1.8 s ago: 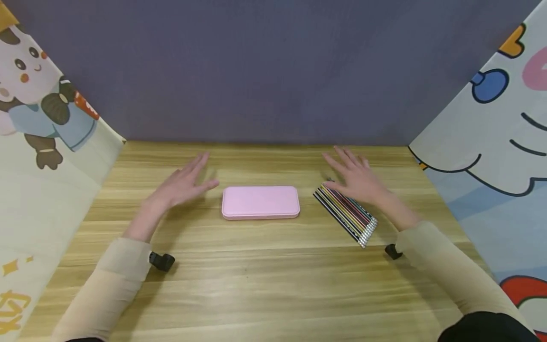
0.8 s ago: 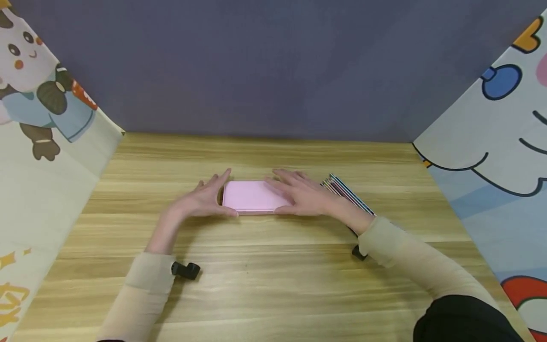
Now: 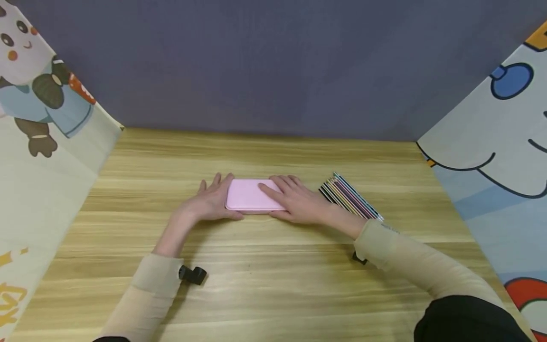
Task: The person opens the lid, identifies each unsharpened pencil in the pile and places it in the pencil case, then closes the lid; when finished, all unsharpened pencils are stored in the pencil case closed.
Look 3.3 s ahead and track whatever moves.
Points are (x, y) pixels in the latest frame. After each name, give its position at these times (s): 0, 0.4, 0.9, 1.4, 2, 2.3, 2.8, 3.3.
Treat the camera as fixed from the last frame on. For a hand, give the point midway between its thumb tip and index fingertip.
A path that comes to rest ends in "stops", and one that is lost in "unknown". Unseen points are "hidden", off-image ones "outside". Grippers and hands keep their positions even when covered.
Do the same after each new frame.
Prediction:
right hand: (266, 201) (267, 200) (268, 202) (267, 202) (268, 201) (268, 200) (269, 192) (276, 167)

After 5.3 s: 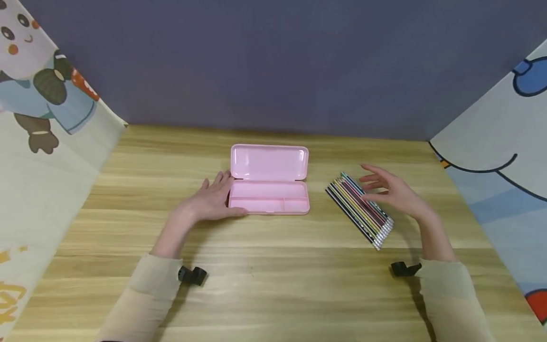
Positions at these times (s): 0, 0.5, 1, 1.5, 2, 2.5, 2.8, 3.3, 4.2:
teal unsharpened pencil: (366, 199) (366, 199) (366, 198) (367, 198) (370, 192) (350, 167) (322, 156) (282, 160) (266, 196)
right hand: (365, 180) (361, 186) (363, 190) (361, 191) (365, 186) (349, 162) (323, 153) (283, 160) (267, 194)

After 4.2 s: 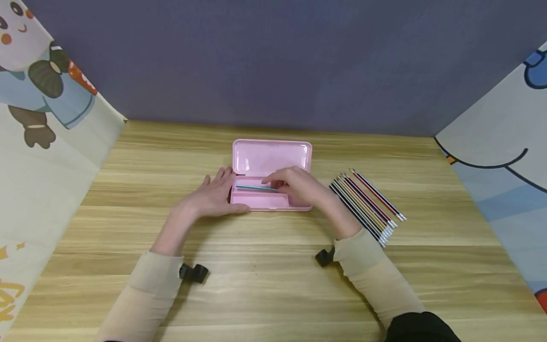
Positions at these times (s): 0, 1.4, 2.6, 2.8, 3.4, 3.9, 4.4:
right hand: (272, 187) (370, 175) (359, 190) (359, 191) (357, 196) (359, 195) (363, 190)

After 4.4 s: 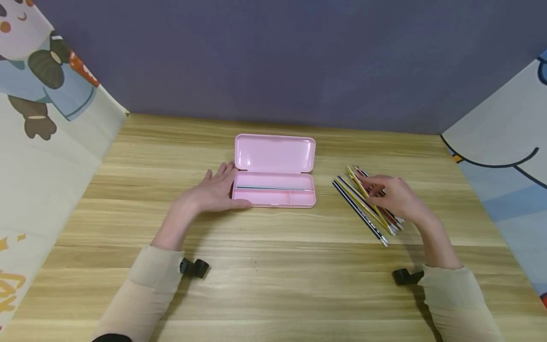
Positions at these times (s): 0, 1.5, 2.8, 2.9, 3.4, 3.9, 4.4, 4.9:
yellow unsharpened pencil: (372, 199) (274, 176) (275, 187) stops
right hand: (366, 188) (274, 176) (348, 157) (355, 161) (363, 183) (361, 187) (359, 193) (356, 197)

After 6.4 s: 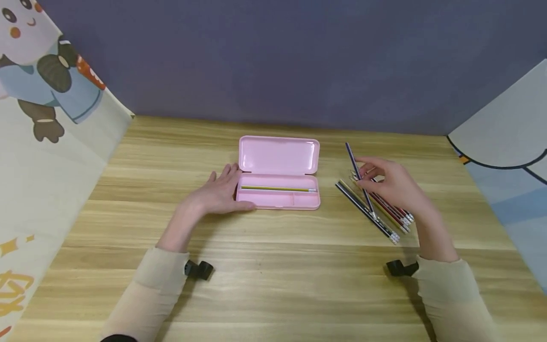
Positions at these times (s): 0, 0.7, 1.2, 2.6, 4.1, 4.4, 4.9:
dark blue unsharpened pencil: (362, 181) (289, 149) (280, 170) (279, 186) stops
right hand: (359, 171) (288, 144) (275, 167) (307, 164) (366, 194) stops

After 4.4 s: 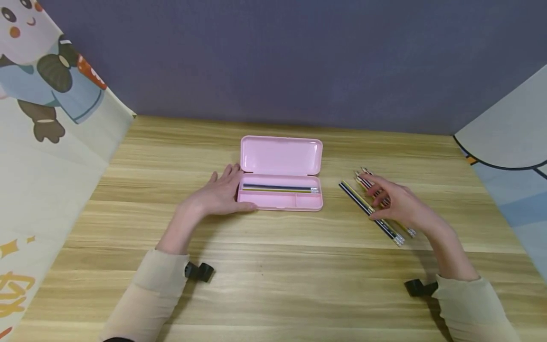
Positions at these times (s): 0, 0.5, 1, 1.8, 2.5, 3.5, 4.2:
yellow unsharpened pencil: (374, 206) (372, 209) (373, 201) (307, 140) (293, 161) (281, 184) (281, 184)
right hand: (369, 196) (370, 197) (368, 190) (309, 142) (293, 158) (288, 179) (328, 155)

